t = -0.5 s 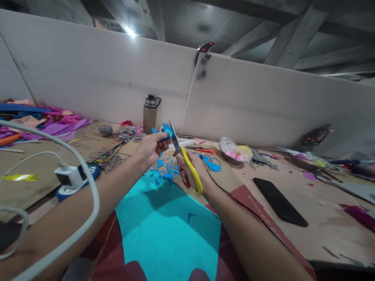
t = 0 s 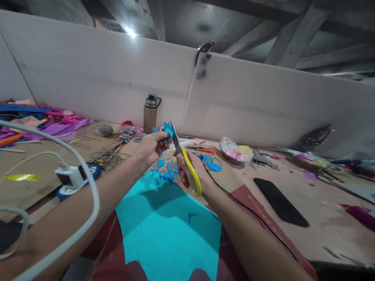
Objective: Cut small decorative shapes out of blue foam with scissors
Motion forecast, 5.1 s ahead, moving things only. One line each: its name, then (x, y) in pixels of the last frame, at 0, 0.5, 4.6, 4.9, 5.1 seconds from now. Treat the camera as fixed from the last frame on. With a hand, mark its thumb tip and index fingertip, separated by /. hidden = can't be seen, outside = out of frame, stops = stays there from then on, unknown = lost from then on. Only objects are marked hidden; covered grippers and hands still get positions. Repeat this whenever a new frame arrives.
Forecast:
yellow and red handled scissors: (185, 155) (185, 155) (194, 146) (190, 146) (187, 149)
small blue foam piece: (168, 130) (169, 131) (171, 146) (173, 150) (175, 151)
left hand: (168, 134)/(167, 135) (170, 135)/(168, 136) (174, 152)/(170, 151) (172, 161)/(170, 162) (173, 162)/(169, 162)
right hand: (176, 155)/(176, 159) (177, 154)/(178, 161) (182, 150)/(186, 143) (178, 157)/(183, 143) (175, 160)/(181, 146)

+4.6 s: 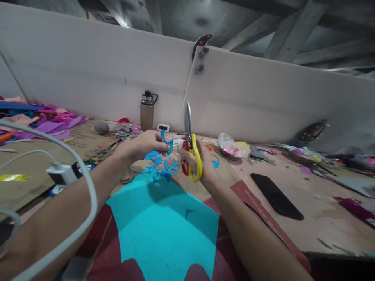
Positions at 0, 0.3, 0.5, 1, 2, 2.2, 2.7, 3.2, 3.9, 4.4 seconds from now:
yellow and red handled scissors: (190, 143) (186, 143) (184, 146) (202, 144) (200, 142) (184, 151) (181, 152) (179, 152) stops
small blue foam piece: (168, 143) (170, 147) (171, 148) (183, 143) (175, 140) (165, 128) stops
left hand: (170, 149)/(166, 148) (169, 159)/(167, 159) (169, 159)/(166, 159) (188, 148)/(183, 151) (176, 141)/(169, 142) (163, 133)/(162, 133) stops
right hand: (178, 147)/(182, 139) (174, 154)/(179, 139) (172, 157)/(177, 143) (188, 143)/(196, 138) (185, 146)/(190, 138) (174, 150)/(176, 151) unknown

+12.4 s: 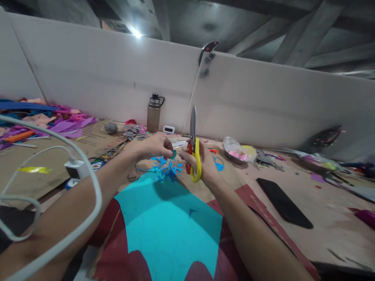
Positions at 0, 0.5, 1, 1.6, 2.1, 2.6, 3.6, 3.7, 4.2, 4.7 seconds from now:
yellow and red handled scissors: hidden (190, 147) (204, 145) (200, 145) (198, 146) (189, 149) (185, 152) (184, 152) (184, 152) hidden
small blue foam piece: (173, 155) (179, 158) (186, 145) (182, 148) (183, 150) (172, 135) stops
left hand: (171, 156)/(171, 156) (175, 160)/(175, 160) (189, 150)/(185, 151) (185, 152)/(180, 155) (184, 153)/(180, 156) (173, 138)/(172, 137) stops

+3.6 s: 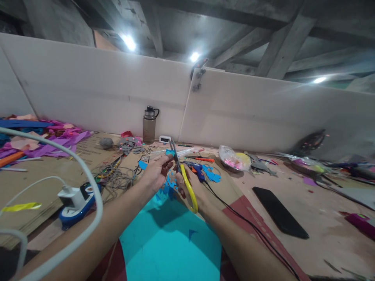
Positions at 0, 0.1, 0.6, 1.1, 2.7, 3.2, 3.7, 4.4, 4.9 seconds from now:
left hand: (172, 155)/(169, 156) (173, 155)/(169, 155) (172, 156)/(170, 155) (172, 156)/(170, 154) (172, 155)/(169, 154) (172, 154)/(169, 154) (173, 155)/(168, 155) (170, 156)/(165, 157) (167, 158)/(162, 160)

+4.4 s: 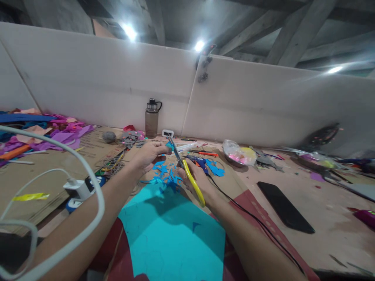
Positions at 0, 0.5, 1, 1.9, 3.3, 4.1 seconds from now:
yellow and red handled scissors: (185, 165) (183, 166) (182, 169) (196, 161) hidden (183, 169)
small blue foam piece: (169, 146) (167, 147) (165, 150) (175, 163) (185, 167) (161, 137)
left hand: (174, 150)/(168, 150) (170, 151)/(165, 153) (167, 155)/(162, 155) (173, 167)/(171, 168) (187, 167)/(183, 168) (162, 138)/(159, 140)
right hand: (176, 170)/(181, 173) (176, 170)/(180, 173) (175, 172)/(181, 177) (182, 164)/(187, 157) unknown

